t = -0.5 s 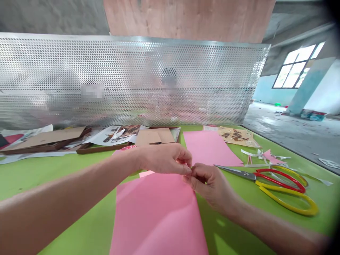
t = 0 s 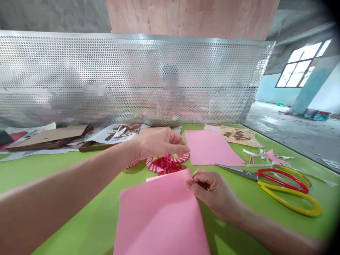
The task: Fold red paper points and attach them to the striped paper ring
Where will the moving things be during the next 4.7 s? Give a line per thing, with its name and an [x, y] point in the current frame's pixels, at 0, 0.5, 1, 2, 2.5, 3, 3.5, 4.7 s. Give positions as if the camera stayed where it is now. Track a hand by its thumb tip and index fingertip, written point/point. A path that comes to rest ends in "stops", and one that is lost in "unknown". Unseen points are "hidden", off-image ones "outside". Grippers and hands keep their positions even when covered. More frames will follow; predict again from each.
pink paper sheet: [159, 216] [159, 221] [158, 221] [143, 211] [203, 225] [207, 209] [200, 182] [196, 190]
left hand: [190, 154]/[186, 160] [192, 166]/[179, 169] [184, 158]/[176, 166] [147, 140]/[144, 151] [161, 187]/[160, 187] [204, 237]/[211, 215] [187, 160]/[193, 161] [183, 170]/[189, 177]
right hand: [187, 183]/[204, 196] [188, 177]/[200, 193] [193, 201]/[211, 220] [207, 195]/[202, 181] [217, 183]/[213, 175] [217, 172]/[212, 167] [227, 162]/[216, 160] [210, 175]/[209, 180]

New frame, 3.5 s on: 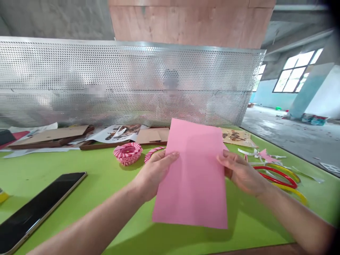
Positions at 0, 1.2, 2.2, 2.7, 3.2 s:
pink paper sheet: [193, 174] [191, 182] [195, 173] [192, 137] [183, 185]
left hand: [181, 153]/[187, 154] [179, 164]/[185, 171] [172, 159]/[175, 166] [193, 158]/[198, 144] [188, 195]/[188, 207]
right hand: [218, 156]/[209, 155] [204, 169]/[203, 174] [212, 159]/[217, 167] [203, 154]/[207, 159] [203, 202]/[210, 209]

